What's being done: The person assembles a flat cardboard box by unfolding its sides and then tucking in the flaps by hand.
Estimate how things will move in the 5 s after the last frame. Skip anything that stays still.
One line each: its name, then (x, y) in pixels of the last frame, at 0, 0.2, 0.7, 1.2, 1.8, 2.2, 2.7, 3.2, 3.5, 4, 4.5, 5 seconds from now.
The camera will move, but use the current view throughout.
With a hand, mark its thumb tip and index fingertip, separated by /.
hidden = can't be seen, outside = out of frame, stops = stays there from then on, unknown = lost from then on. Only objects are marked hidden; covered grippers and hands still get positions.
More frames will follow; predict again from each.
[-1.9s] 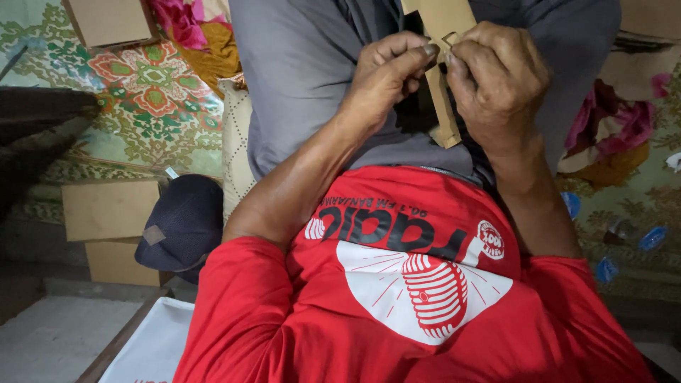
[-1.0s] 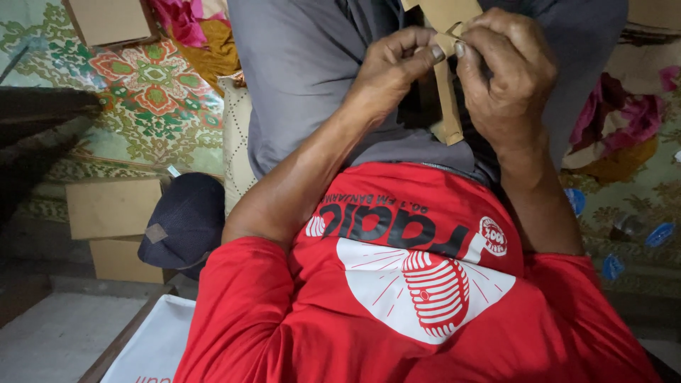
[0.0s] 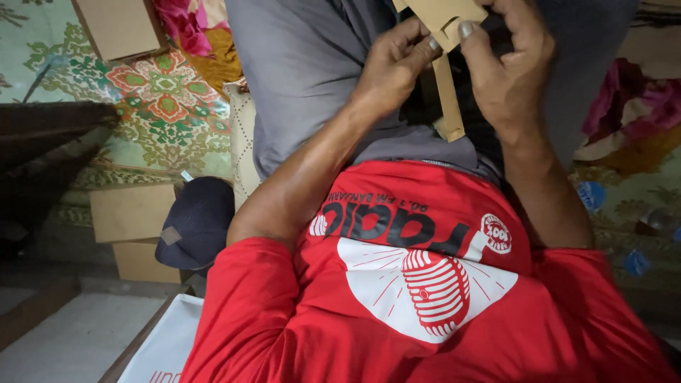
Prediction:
tan folding cardboard box: (438, 32) (441, 30) (446, 25) (434, 26) (423, 17) (434, 4) (541, 33) (473, 20) (481, 22) (452, 38) (445, 68) (456, 82)
left hand: (439, 46)/(449, 38) (439, 43)/(447, 39) (425, 43)/(435, 50) (427, 36)/(433, 51) (426, 37)/(423, 50) (435, 45)/(436, 44) (479, 124)/(476, 116) (436, 84)/(424, 85) (455, 70)/(459, 68) (414, 99)/(418, 83) (398, 83)/(401, 54) (442, 107)/(454, 86)
right hand: (469, 30)/outside (465, 29)/outside (472, 26)/outside (464, 37)/outside (457, 45)/(470, 9) (473, 51)/(488, 13) (546, 57)/(587, 29) (511, 120)/(544, 71) (488, 99)/(497, 98) (491, 72)/(478, 70) (469, 105)/(461, 101) (456, 118)/(446, 129)

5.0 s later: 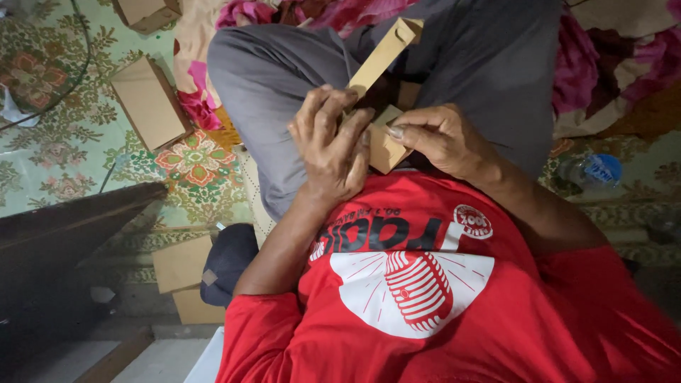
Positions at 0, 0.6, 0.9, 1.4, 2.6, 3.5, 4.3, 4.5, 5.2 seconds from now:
tan folding cardboard box: (381, 104) (372, 111) (374, 111) (376, 111) (391, 47) (409, 44) (353, 82) (344, 97) (372, 70)
left hand: (369, 128)/(375, 109) (364, 136)/(358, 126) (365, 134)/(362, 128) (361, 135)/(359, 119) (369, 131)/(369, 120) (400, 108)/(369, 51) (377, 144)/(368, 124) (400, 154)/(381, 117) (370, 89)/(383, 73)
right hand: (396, 133)/(393, 144) (397, 137)/(394, 144) (392, 147)/(392, 145) (403, 134)/(393, 127) (439, 88)/(436, 57) (484, 49)/(488, 29) (438, 67)/(424, 65) (418, 94)/(402, 85) (382, 72)/(365, 21)

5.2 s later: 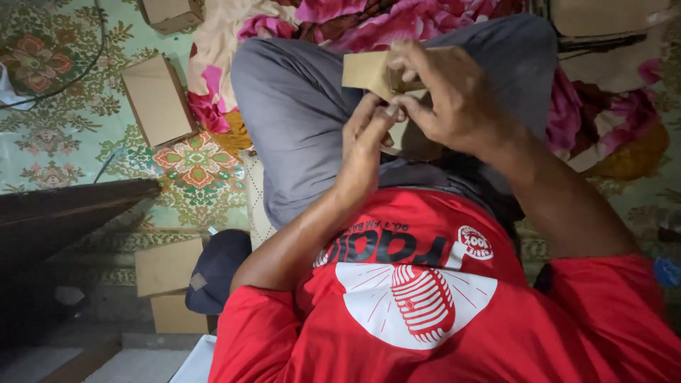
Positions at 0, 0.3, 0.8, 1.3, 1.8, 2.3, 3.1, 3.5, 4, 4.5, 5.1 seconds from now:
tan folding cardboard box: (394, 94) (393, 84) (399, 72) (409, 65) (419, 80) (430, 76) (406, 77) (402, 82) (409, 77) stops
left hand: (389, 111)/(401, 98) (368, 86)/(387, 93) (381, 62)/(393, 63) (396, 56)/(408, 68) (403, 89)/(400, 71) (405, 89)/(404, 76) (416, 104)/(413, 89) (416, 111)/(421, 100) (401, 98)/(411, 100) (403, 98)/(414, 95) (409, 101)/(413, 98)
right hand: (402, 96)/(397, 50) (407, 83)/(400, 30) (410, 72)/(406, 16) (413, 59)/(411, 17) (419, 51)/(407, 22) (498, 24)/(499, 5) (449, 71)/(448, 58) (451, 79)/(445, 67) (433, 88)/(437, 71) (423, 87)/(421, 72) (439, 77)/(439, 68)

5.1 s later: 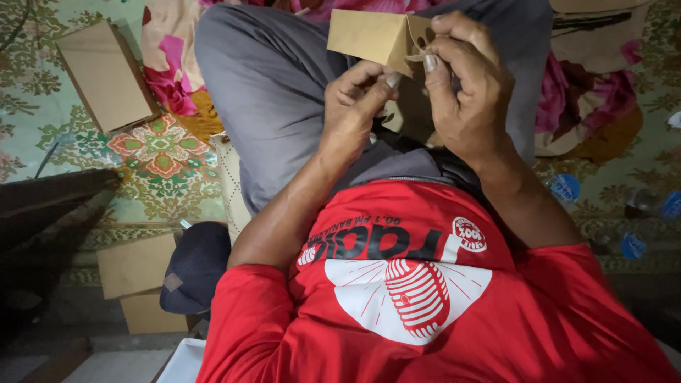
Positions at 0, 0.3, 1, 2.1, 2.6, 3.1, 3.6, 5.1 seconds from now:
right hand: (427, 59)/(427, 49) (428, 61)/(427, 50) (424, 64)/(427, 56) (426, 58)/(430, 46) (412, 57)/(411, 47) (414, 54)/(413, 46) (415, 57)/(416, 46) (406, 51)/(410, 41)

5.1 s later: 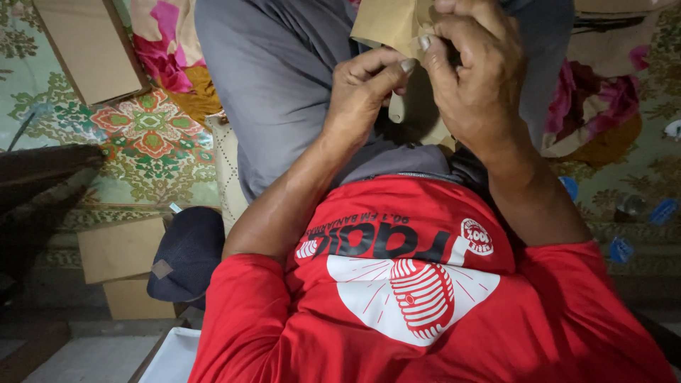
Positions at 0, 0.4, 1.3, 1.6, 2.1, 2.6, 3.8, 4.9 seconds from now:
left hand: (405, 66)/(412, 72) (404, 68)/(409, 77) (405, 72)/(410, 78) (400, 67)/(398, 67) (395, 74)/(400, 67) (402, 75)/(402, 74) (399, 68)/(398, 62) (394, 65)/(391, 55)
right hand: (425, 39)/(431, 28) (420, 45)/(426, 38) (433, 53)/(437, 42) (437, 50)/(441, 41) (442, 47)/(446, 36) (436, 51)/(441, 44) (433, 49)/(440, 41) (435, 44)/(443, 44)

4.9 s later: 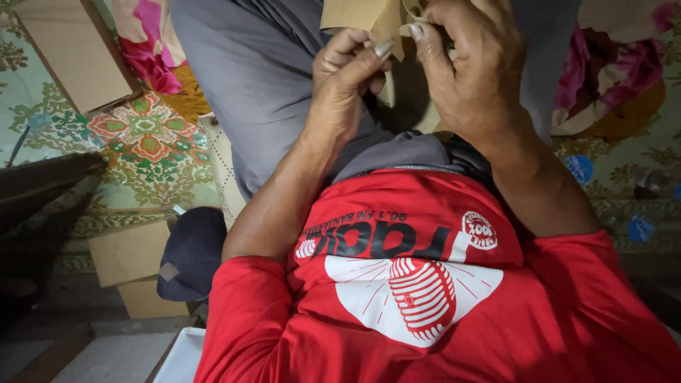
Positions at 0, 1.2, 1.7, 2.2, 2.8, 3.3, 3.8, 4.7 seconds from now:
tan folding cardboard box: (379, 19) (384, 19) (386, 19) (383, 18) (379, 19) (379, 19) (381, 21) (403, 5)
left hand: (380, 51)/(375, 40) (379, 43)/(384, 40) (382, 45)/(386, 46) (381, 51)/(385, 52) (385, 50)/(390, 46) (390, 54)/(395, 36) (391, 54)/(395, 45) (405, 38)/(412, 36)
right hand: (418, 25)/(426, 24) (424, 28)/(428, 21) (423, 31)/(429, 21) (411, 36)/(416, 26) (413, 36)/(415, 29) (402, 38)/(412, 31) (407, 38)/(415, 30) (435, 20)/(442, 7)

